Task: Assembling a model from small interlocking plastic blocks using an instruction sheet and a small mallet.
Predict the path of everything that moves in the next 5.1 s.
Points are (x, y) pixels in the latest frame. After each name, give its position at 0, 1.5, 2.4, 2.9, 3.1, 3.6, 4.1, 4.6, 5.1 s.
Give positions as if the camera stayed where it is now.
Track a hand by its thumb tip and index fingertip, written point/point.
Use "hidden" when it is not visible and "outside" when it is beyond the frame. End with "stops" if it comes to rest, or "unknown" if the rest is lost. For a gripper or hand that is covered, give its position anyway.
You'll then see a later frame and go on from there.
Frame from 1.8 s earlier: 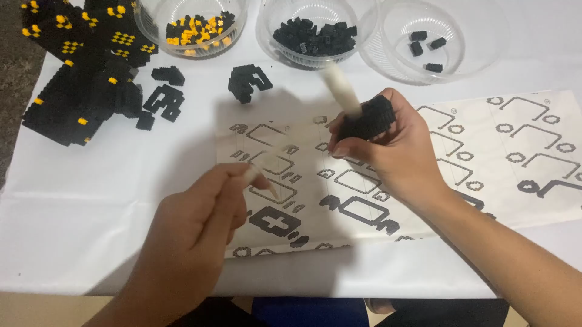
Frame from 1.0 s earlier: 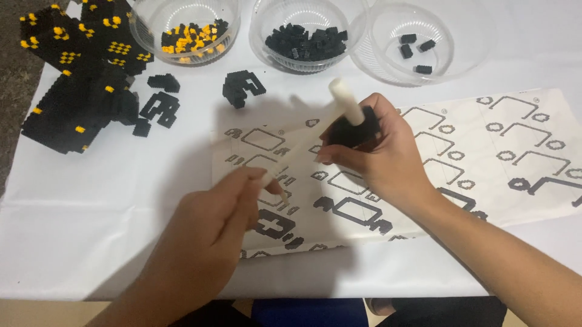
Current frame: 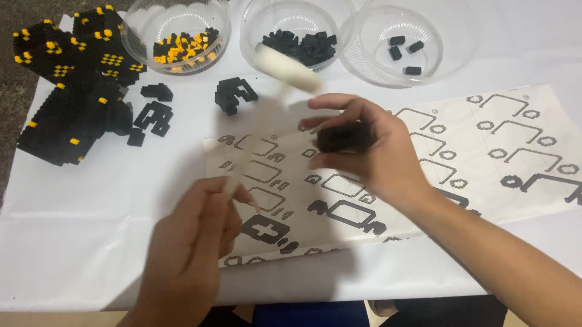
small white mallet: (264, 123) (291, 128) (247, 102) (249, 113) (267, 132) (265, 128) (300, 123) (306, 148) (190, 150)
chunky black block assembly: (345, 138) (333, 132) (334, 117) (353, 126) (354, 137) (346, 125) (370, 122) (357, 147) (339, 126)
left hand: (222, 198)/(255, 206) (231, 171)/(255, 191) (214, 176)/(246, 184) (217, 189)/(248, 201) (228, 193)/(258, 204) (217, 200)/(247, 206) (235, 200)/(262, 195) (248, 199)/(269, 212) (153, 178)/(151, 178)
right hand: (310, 164)/(333, 140) (346, 100)/(294, 137) (316, 151)/(318, 102) (319, 140)/(344, 111) (323, 138)/(356, 116) (318, 155)/(337, 116) (353, 104)/(353, 130) (334, 133)/(347, 161) (345, 102)/(315, 126)

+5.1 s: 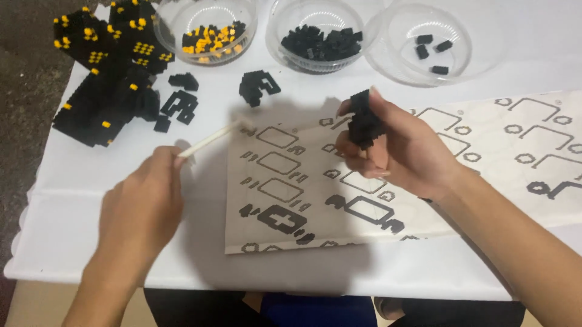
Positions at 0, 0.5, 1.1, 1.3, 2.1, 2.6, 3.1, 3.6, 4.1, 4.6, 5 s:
small white mallet: (214, 138) hidden hidden hidden hidden hidden hidden hidden hidden (174, 150) (174, 150)
chunky black block assembly: (365, 119) (362, 128) (364, 122) (365, 120) (350, 122) (346, 122) (351, 114) (348, 118) (347, 120) (344, 123) (338, 119)
black block piece with rectangular opening: (258, 86) (258, 86) (258, 86) (258, 86) (254, 86) (256, 87) (282, 90) (278, 96) (264, 95) (274, 105) (273, 104)
left hand: (179, 163)/(176, 164) (240, 65)/(234, 81) (260, 107)/(243, 56) (253, 110)/(241, 62) (252, 109)/(241, 67) (253, 113)/(243, 68) (269, 121)/(273, 59) (264, 131)/(280, 72) (283, 115)/(283, 70) (295, 131)/(287, 85) (296, 128)/(293, 81)
right hand: (372, 95)/(341, 118) (359, 110)/(345, 126) (364, 101)/(353, 95) (367, 100)/(358, 96) (354, 129)/(340, 95) (351, 136)/(338, 88) (353, 123)/(346, 91) (353, 127)/(345, 96) (350, 128)/(343, 98) (347, 132)/(335, 100) (345, 140)/(332, 89)

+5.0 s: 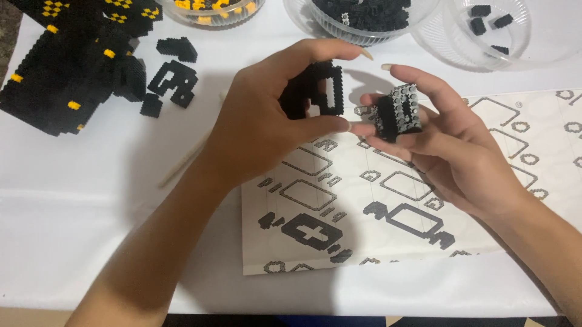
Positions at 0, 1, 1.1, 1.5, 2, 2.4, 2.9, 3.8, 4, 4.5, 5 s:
chunky black block assembly: (397, 114) (396, 118) (394, 119) (390, 122) (387, 125) (386, 125) (386, 124) (381, 127) (378, 130) stops
black block piece with rectangular opening: (314, 91) (315, 83) (314, 84) (322, 94) (329, 101) (328, 100) (329, 101) (348, 110) (354, 117) (358, 116) (361, 116)
left hand: (350, 127)/(356, 61) (322, 101)/(347, 41) (323, 102)/(346, 50) (329, 109)/(354, 62) (328, 117)/(363, 69) (329, 116)/(361, 68) (329, 118)/(361, 67) (353, 127)/(381, 58) (360, 128)/(383, 65) (367, 124)/(375, 99) (372, 124)/(375, 101)
right hand: (405, 141)/(390, 72) (401, 133)/(389, 84) (399, 136)/(388, 84) (396, 139)/(384, 88) (392, 141)/(378, 91) (391, 144)/(377, 89) (393, 144)/(378, 92) (376, 155)/(376, 74) (372, 160)/(369, 82) (369, 162)/(367, 95) (365, 160)/(353, 109)

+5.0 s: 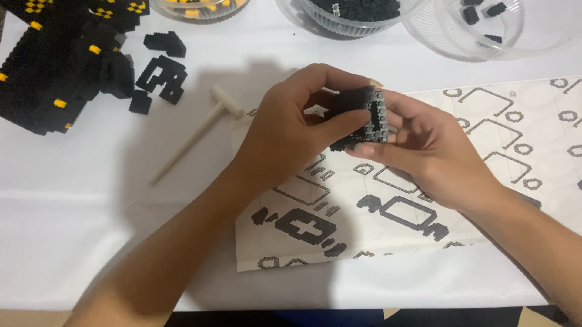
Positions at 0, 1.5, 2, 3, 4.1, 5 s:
small white mallet: (201, 130) (201, 130) (201, 130) (201, 130) (382, 94) (388, 81)
chunky black block assembly: (367, 124) (388, 130) (409, 134) (363, 144) (394, 100) (385, 114)
black block piece with rectangular opening: (352, 107) (362, 119) (381, 124) (343, 147) (369, 99) (362, 111)
left hand: (362, 115)/(365, 92) (373, 138)/(392, 95) (376, 139)/(394, 99) (362, 111)/(378, 99) (364, 123)/(382, 91) (334, 130)/(371, 65)
right hand: (357, 152)/(345, 101) (376, 161)/(390, 98) (384, 148)/(416, 84) (378, 131)/(340, 132) (416, 107)/(380, 93) (409, 115)/(366, 103)

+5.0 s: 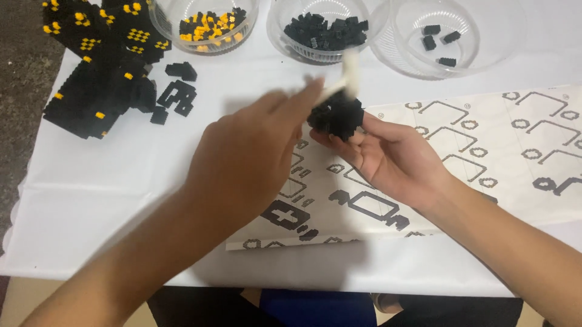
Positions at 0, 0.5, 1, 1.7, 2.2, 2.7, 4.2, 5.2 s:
small white mallet: (329, 91) (317, 95) (321, 88) (314, 101) (301, 91) (306, 83) (292, 63) (310, 66)
chunky black block assembly: (344, 119) (340, 120) (343, 112) (353, 104) (354, 106) (355, 110) (360, 99) (348, 105)
black block piece with rectangular opening: (326, 117) (322, 116) (324, 112) (333, 100) (333, 102) (337, 103) (336, 98) (325, 104)
left hand: (291, 126)/(315, 79) (285, 122)/(308, 82) (276, 133)/(308, 75) (277, 154)/(301, 101) (272, 151)/(282, 95) (278, 146)/(287, 89) (285, 90)/(302, 103) (283, 101)/(297, 59)
right hand: (359, 118)/(330, 111) (361, 113)/(331, 104) (358, 117)/(335, 85) (356, 130)/(358, 101) (354, 130)/(362, 115) (349, 142)/(358, 111) (378, 101)/(345, 82) (366, 107)/(343, 73)

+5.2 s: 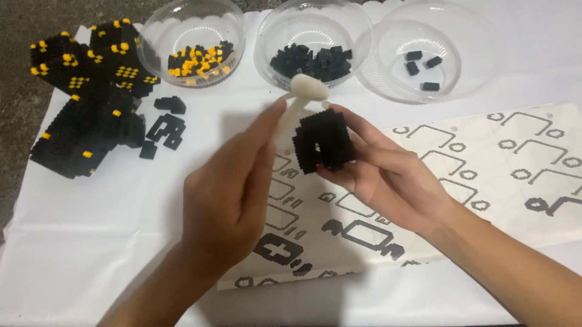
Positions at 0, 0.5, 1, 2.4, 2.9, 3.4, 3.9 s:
small white mallet: (288, 123) (304, 149) (306, 155) (217, 175) stops
chunky black block assembly: (334, 142) (337, 138) (337, 137) (364, 134) (377, 158) (363, 150) (354, 140)
black block piece with rectangular opening: (311, 141) (318, 133) (321, 120) (343, 144) (348, 168) (339, 159) (334, 156)
left hand: (266, 149)/(277, 108) (279, 184)/(286, 143) (285, 191)/(288, 149) (343, 174)/(333, 111) (343, 189)/(324, 117) (343, 179)/(325, 130) (340, 172)/(321, 125)
right hand: (351, 144)/(327, 110) (350, 150)/(338, 114) (353, 150)/(339, 114) (344, 182)/(353, 112) (353, 205)/(362, 122) (346, 175)/(360, 126) (344, 180)/(355, 80)

